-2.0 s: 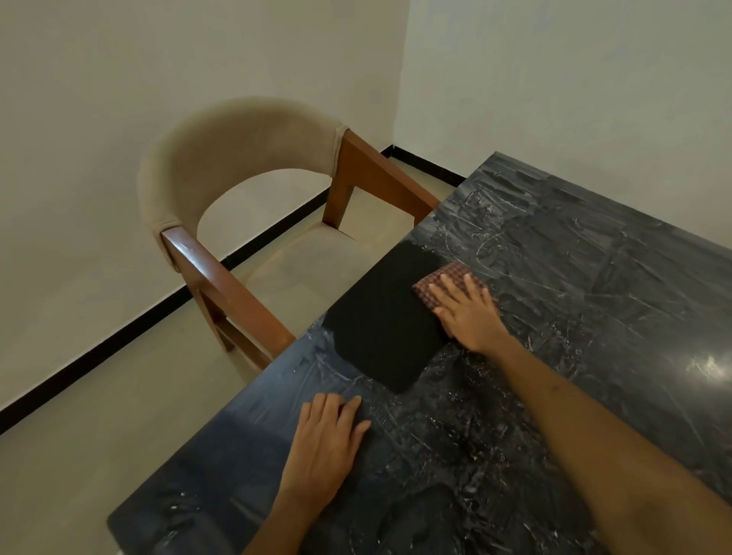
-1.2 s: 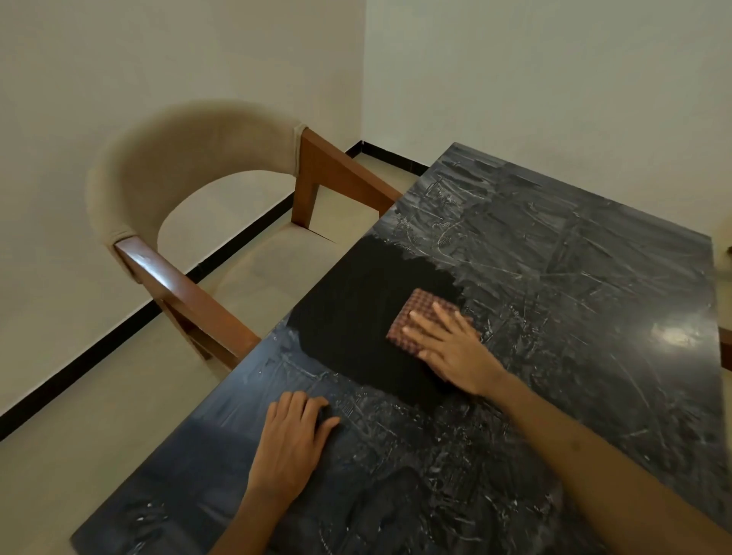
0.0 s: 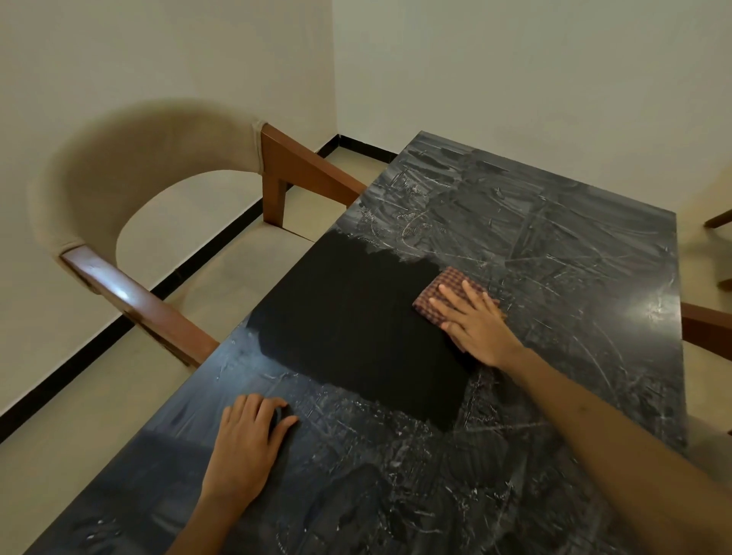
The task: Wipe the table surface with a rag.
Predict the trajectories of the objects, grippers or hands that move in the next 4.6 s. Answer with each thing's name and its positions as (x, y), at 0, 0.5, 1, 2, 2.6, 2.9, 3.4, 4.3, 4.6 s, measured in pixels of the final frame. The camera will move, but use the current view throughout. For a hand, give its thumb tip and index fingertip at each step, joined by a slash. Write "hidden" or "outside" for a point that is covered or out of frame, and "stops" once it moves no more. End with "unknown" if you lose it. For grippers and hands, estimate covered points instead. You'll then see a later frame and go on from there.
red checkered rag: (453, 300) (461, 362) (346, 336) (166, 450) (273, 364) (213, 498) (344, 367) (429, 392) (413, 510)
left hand: (292, 418)/(281, 412) (292, 417)/(281, 413) (179, 474)/(182, 470) (93, 524)/(100, 512) (92, 518)/(102, 511) (95, 521)/(99, 517) (103, 516)/(104, 514) outside outside
right hand: (444, 316)/(435, 294) (459, 399)/(439, 370) (351, 335)/(342, 304) (138, 501)/(128, 461) (246, 387)/(247, 352) outside/(174, 516) (324, 383)/(321, 351) (408, 402)/(404, 369) outside/(377, 510)

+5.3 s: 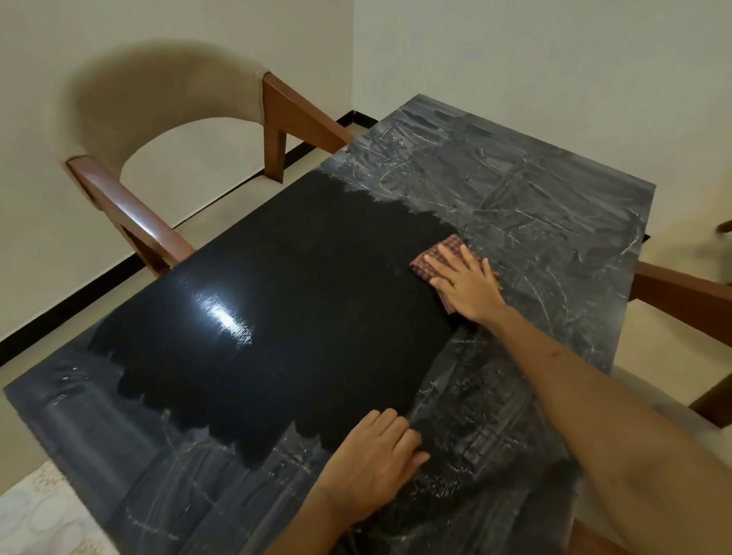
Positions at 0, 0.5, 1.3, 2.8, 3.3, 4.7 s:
red checkered rag: (446, 268) (468, 281) (452, 382) (505, 461) (534, 413) (555, 407)
left hand: (430, 449)/(417, 448) (428, 441)/(416, 440) (433, 463)/(415, 452) (432, 462)/(413, 452) (441, 478)/(425, 463) (467, 447)/(450, 427)
right hand: (435, 276)/(428, 255) (454, 295)/(446, 272) (441, 414)/(420, 383) (487, 497)/(464, 453) (518, 437)/(496, 399) (540, 422)/(528, 384)

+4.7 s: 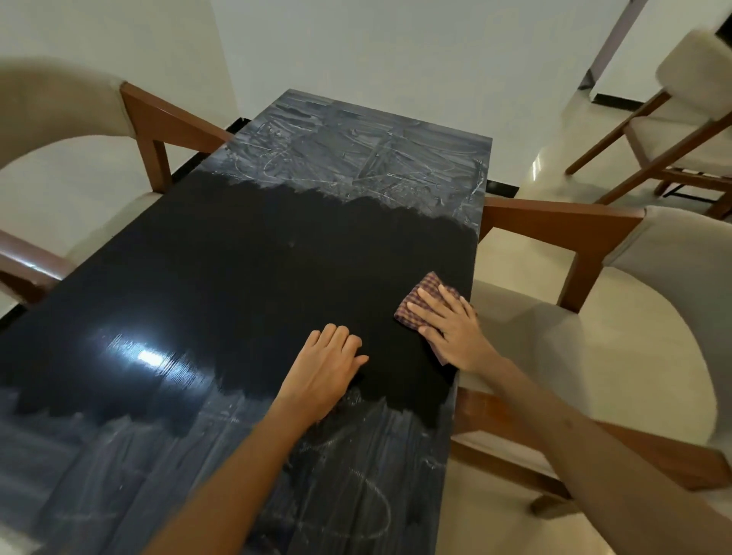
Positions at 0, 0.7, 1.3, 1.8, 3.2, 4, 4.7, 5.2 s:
red checkered rag: (431, 310) (150, 394) (20, 346) outside (150, 412) (249, 396) (237, 546) (327, 397)
left hand: (364, 353)/(353, 348) (77, 484)/(87, 475) outside outside outside outside/(60, 526) (142, 524)/(154, 487) (198, 501)/(206, 470)
right hand: (422, 324)/(411, 300) (154, 391)/(135, 373) outside outside (120, 440)/(117, 400) (224, 412)/(223, 375) outside (302, 417)/(293, 381)

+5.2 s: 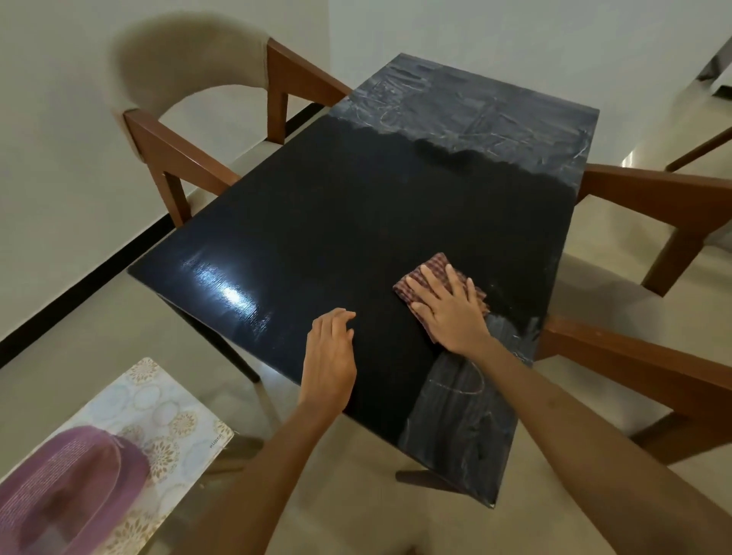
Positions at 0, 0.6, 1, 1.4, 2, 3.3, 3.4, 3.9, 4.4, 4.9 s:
red checkered rag: (437, 292) (457, 446) (489, 350) (514, 295) (503, 396) outside outside outside outside outside
left hand: (348, 333)/(352, 317) (417, 337)/(423, 320) (441, 325)/(445, 309) (464, 313)/(466, 295) (460, 374)/(466, 353) outside outside outside outside/(730, 131) outside/(723, 130)
right hand: (416, 303)/(409, 277) (444, 486)/(418, 454) (477, 368)/(460, 340) (497, 301)/(493, 277) (492, 418)/(488, 387) outside outside outside outside outside

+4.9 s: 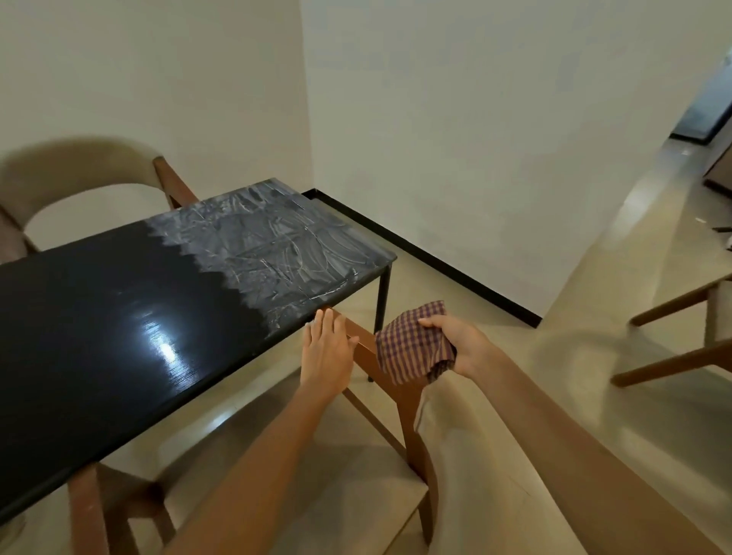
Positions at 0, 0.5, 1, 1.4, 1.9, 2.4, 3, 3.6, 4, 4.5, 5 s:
red checkered rag: (414, 343) (447, 291) (428, 226) (368, 189) (306, 178) (231, 198) (188, 225) (171, 231) (161, 214) (205, 227) (190, 206)
left hand: (356, 331)/(341, 309) (407, 302)/(386, 292) (388, 244)/(368, 236) (334, 213)/(315, 210) (290, 208)/(273, 213) (240, 227)/(226, 234) (222, 234)/(213, 245) (222, 236)/(213, 246) stops
right hand: (418, 322)/(424, 321) (447, 277)/(452, 278) (426, 213)/(430, 215) (363, 178)/(365, 182) (301, 167)/(296, 175) (225, 191)/(219, 197) (202, 229)/(177, 231) (184, 237)/(165, 243) (161, 220)/(144, 220) (222, 232)/(206, 239) (195, 214)/(176, 213)

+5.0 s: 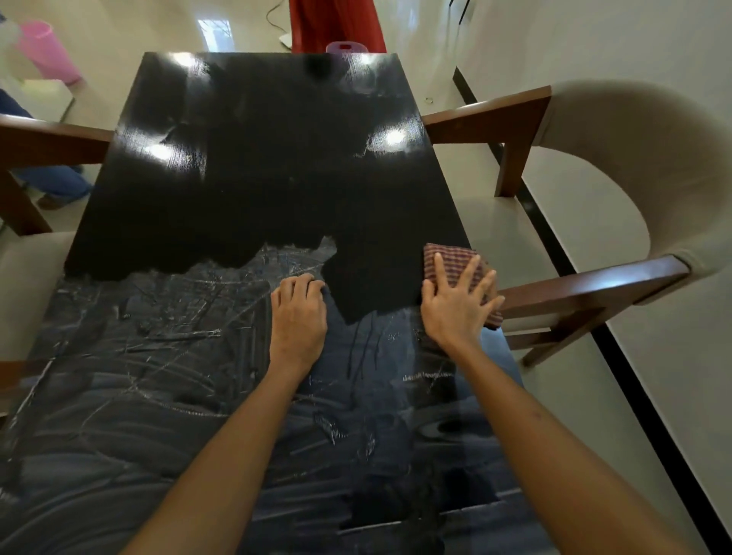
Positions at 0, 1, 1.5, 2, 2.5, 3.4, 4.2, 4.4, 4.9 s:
red checkered rag: (460, 280) (447, 320) (471, 344) (397, 385) (509, 409) (532, 481) (421, 532) (410, 511) (366, 418)
left hand: (313, 298)/(316, 288) (328, 301)/(330, 297) (325, 307)/(332, 303) (318, 360)/(324, 345) (326, 361)/(333, 355) (331, 393)/(336, 387) (303, 403)/(318, 367) (260, 404)/(276, 372) (228, 390)/(241, 363)
right hand: (429, 281)/(442, 254) (412, 326)/(421, 294) (435, 348)/(446, 314) (364, 413)/(364, 372) (470, 401)/(492, 369) (490, 482)/(507, 439) (368, 543)/(395, 494) (374, 534)/(385, 494) (329, 426)/(342, 389)

